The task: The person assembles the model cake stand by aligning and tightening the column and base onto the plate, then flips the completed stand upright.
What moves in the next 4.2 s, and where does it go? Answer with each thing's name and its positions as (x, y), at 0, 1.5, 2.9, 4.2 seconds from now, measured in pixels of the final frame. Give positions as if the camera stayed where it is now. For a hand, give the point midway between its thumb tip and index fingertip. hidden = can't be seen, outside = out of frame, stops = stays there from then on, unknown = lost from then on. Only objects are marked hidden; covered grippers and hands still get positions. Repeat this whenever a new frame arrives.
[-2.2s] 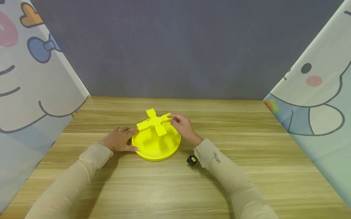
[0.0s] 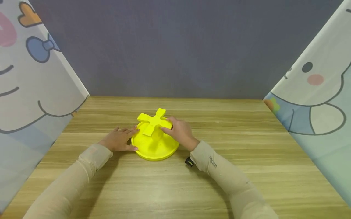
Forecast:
right hand: (162, 126) (178, 130) (175, 133) (176, 133)

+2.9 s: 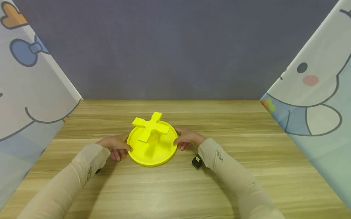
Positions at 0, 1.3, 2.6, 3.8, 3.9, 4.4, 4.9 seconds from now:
yellow cross-shaped base with column: (151, 125) (153, 125) (154, 109) (154, 97) (154, 97) (154, 96) (160, 97)
round yellow plate: (152, 145) (153, 145) (157, 134) (155, 126) (154, 127) (151, 126) (155, 119)
left hand: (128, 143) (128, 142) (130, 130) (129, 120) (129, 120) (126, 119) (129, 114)
right hand: (172, 137) (172, 137) (182, 125) (180, 124) (180, 126) (177, 131) (179, 125)

